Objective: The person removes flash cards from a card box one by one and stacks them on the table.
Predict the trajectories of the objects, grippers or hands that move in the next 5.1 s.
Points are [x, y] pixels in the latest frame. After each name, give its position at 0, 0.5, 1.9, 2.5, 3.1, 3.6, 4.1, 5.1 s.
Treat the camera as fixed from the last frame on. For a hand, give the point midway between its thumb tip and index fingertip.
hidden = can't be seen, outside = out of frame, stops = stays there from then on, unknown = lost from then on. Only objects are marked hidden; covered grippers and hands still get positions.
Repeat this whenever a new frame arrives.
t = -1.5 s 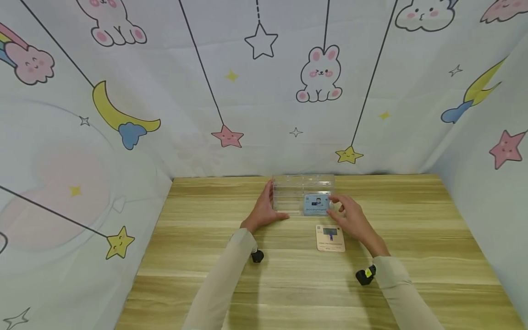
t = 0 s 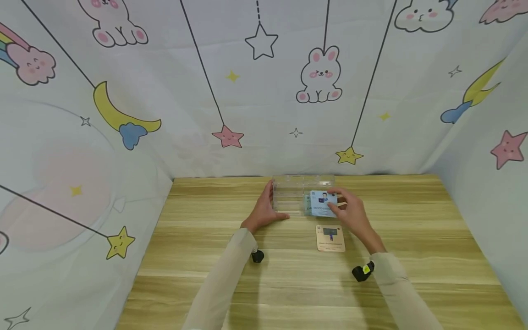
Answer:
blue accountant flash card: [324, 204] [331, 216] [329, 238] stops
right hand: [322, 198] [328, 208] [327, 229] [327, 230] [326, 225] [323, 205] stops

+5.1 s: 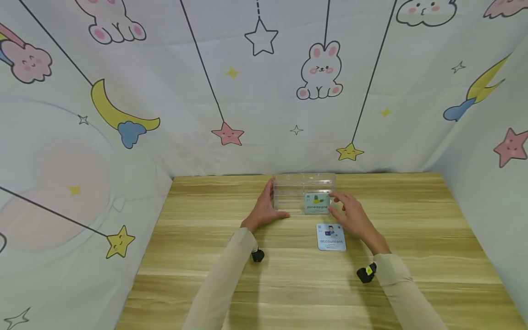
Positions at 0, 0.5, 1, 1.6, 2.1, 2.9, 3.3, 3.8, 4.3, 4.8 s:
light teal pineapple flash card: [318, 204] [318, 204] [318, 204] [318, 200] [326, 206] [332, 230] [331, 234] stops
right hand: [323, 201] [323, 201] [319, 203] [319, 198] [324, 199] [329, 221] [329, 224] stops

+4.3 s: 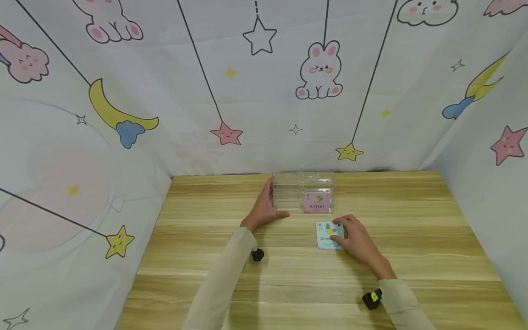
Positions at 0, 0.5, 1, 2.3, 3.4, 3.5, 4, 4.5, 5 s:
pink eraser flash card: [317, 202] [317, 202] [317, 202] [317, 202] [316, 203] [317, 202] [322, 201] [331, 212] [333, 229]
right hand: [326, 228] [326, 225] [324, 208] [322, 201] [317, 202] [317, 200] [320, 197] [329, 204] [331, 219]

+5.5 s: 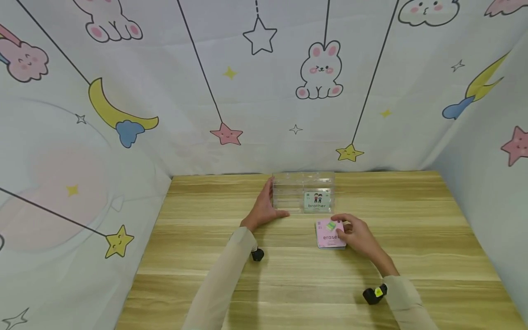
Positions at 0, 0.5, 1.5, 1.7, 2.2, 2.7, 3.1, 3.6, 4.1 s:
pale green brother flash card: [317, 202] [317, 202] [317, 202] [317, 202] [317, 202] [317, 201] [318, 199] [321, 200] [329, 215]
right hand: [329, 224] [328, 226] [328, 227] [328, 222] [322, 202] [317, 199] [317, 197] [320, 195] [324, 208]

